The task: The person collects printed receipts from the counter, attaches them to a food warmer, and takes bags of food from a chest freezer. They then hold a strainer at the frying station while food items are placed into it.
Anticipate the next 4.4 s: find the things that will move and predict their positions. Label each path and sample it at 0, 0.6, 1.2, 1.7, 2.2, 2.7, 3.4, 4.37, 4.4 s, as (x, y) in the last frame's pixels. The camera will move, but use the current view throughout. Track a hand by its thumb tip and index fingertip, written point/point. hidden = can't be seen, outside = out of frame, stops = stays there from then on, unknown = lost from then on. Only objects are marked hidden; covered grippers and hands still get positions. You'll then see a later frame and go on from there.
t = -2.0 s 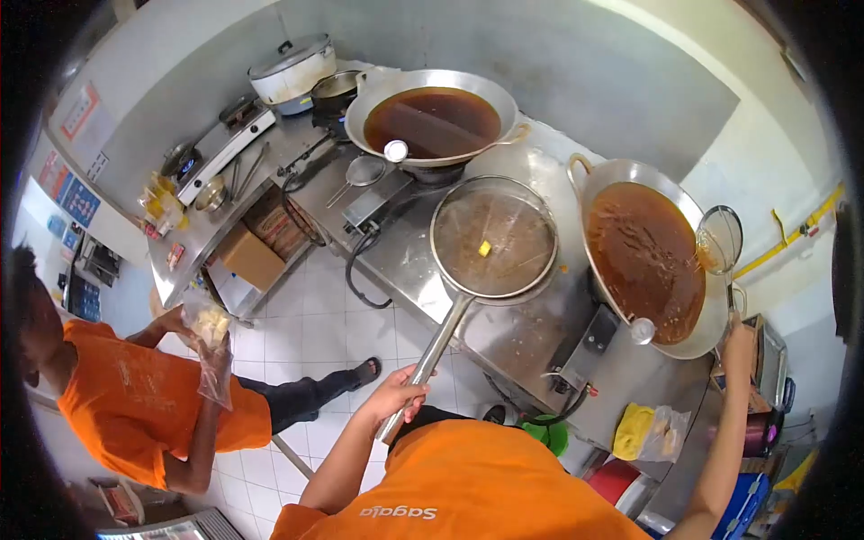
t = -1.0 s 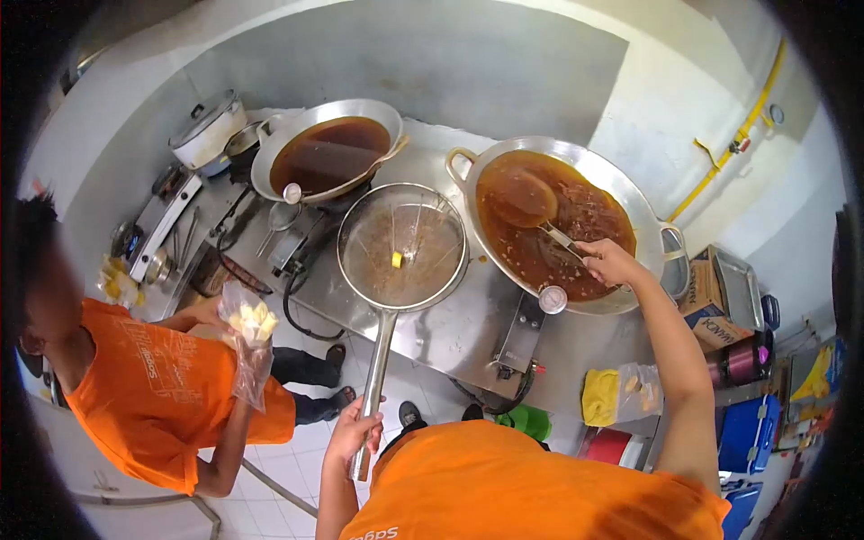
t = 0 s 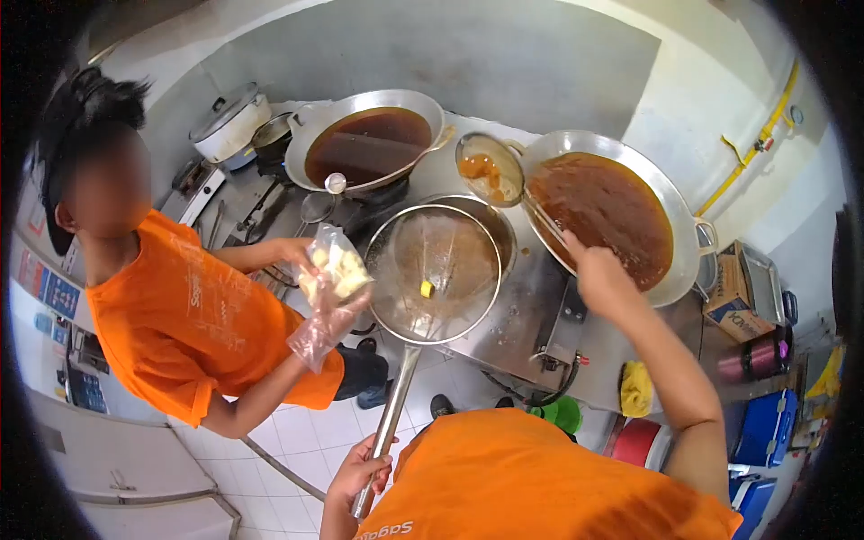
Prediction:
large long-handled mesh strainer: (432, 281) (420, 271) (423, 249) (433, 245) (431, 244) (432, 245) (428, 242) (440, 257) (442, 256)
small fine-mesh skimmer: (491, 171) (477, 219) (635, 147) (666, 210) (611, 234) (559, 207) (638, 157) (597, 196) (592, 194)
left hand: (392, 459)/(397, 443) (388, 452)/(392, 437) (396, 422)/(398, 406) (404, 415)/(407, 396) (413, 412)/(416, 394) (411, 411)/(413, 393) (399, 413)/(404, 394) (405, 440)/(410, 420) (408, 439)/(412, 419)
right hand: (587, 264)/(569, 234) (543, 302)/(529, 275) (681, 235)/(675, 211) (701, 264)/(700, 265) (660, 283)/(643, 271) (643, 275)/(630, 255) (683, 219)/(681, 210) (637, 246)/(627, 234) (636, 246)/(626, 234)

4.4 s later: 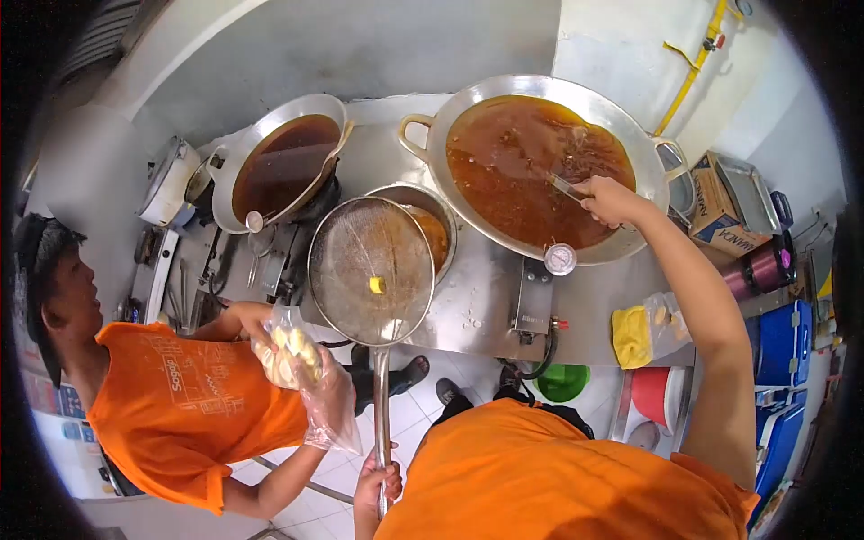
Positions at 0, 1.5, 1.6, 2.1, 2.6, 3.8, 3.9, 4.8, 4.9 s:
large long-handled mesh strainer: (373, 278) (362, 290) (357, 293) (342, 294) (335, 288) (352, 274) stops
small fine-mesh skimmer: (521, 155) (387, 190) (391, 202) (363, 182) (598, 100) (503, 214) (485, 195) (418, 132) (387, 132)
left hand: (393, 467)/(394, 445) (396, 465)/(395, 442) (391, 468)/(391, 446) (380, 468)/(381, 444) (376, 452)/(376, 431) stops
right hand: (588, 204)/(574, 189) (492, 276)/(469, 241) (490, 284)/(468, 251) (494, 282)/(463, 248) (667, 188)/(659, 164) (597, 254)/(579, 233) (589, 250)/(571, 227) (539, 220)/(518, 185) (513, 227)/(489, 193)

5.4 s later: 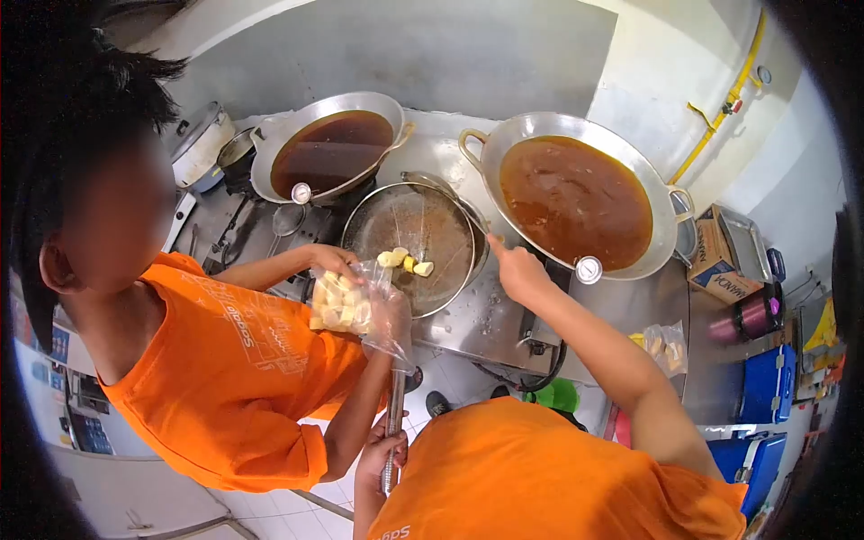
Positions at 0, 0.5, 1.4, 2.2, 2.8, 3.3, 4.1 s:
large long-handled mesh strainer: (408, 258) (415, 257) (427, 243) (426, 239) (401, 268) (405, 241) (426, 237)
small fine-mesh skimmer: (435, 196) (466, 141) (624, 206) (538, 183) (464, 143) (450, 265) (450, 265)
clear plastic bag of nuggets: (666, 348) (666, 348) (666, 348) (666, 348) (666, 348) (666, 348) (692, 349)
left hand: (405, 435)/(407, 415) (415, 431)/(414, 410) (416, 372)/(424, 368) (409, 369)/(421, 368) (368, 441)/(373, 419) (374, 393)/(378, 375) (375, 318)/(365, 302)
right hand: (510, 264)/(493, 232) (564, 252)/(546, 216) (642, 246)/(640, 248) (613, 243)/(601, 222) (554, 249)/(540, 214) (517, 332)/(508, 340) (657, 357)/(670, 349)

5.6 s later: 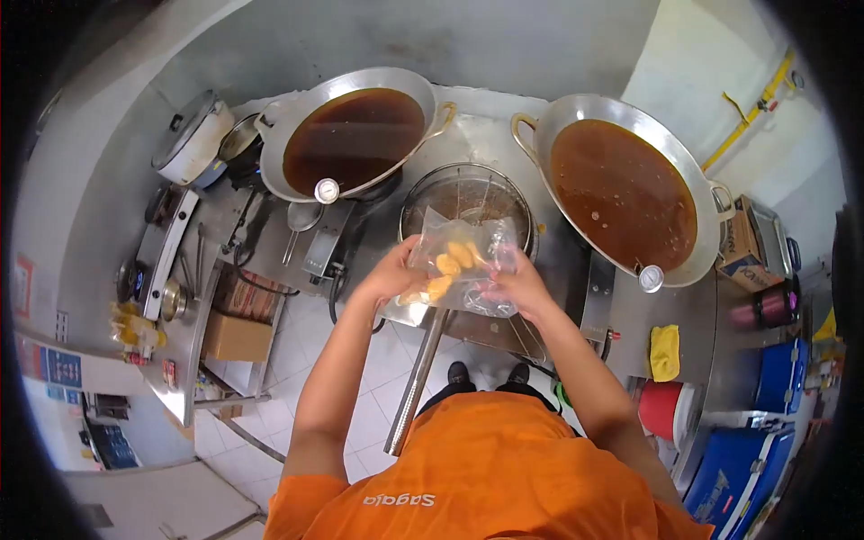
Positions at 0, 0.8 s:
clear plastic bag of nuggets: (456, 266) (412, 289)
left hand: (436, 278)/(437, 241) (379, 282)/(397, 268)
right hand: (492, 275)/(496, 246) (402, 320)/(385, 297)

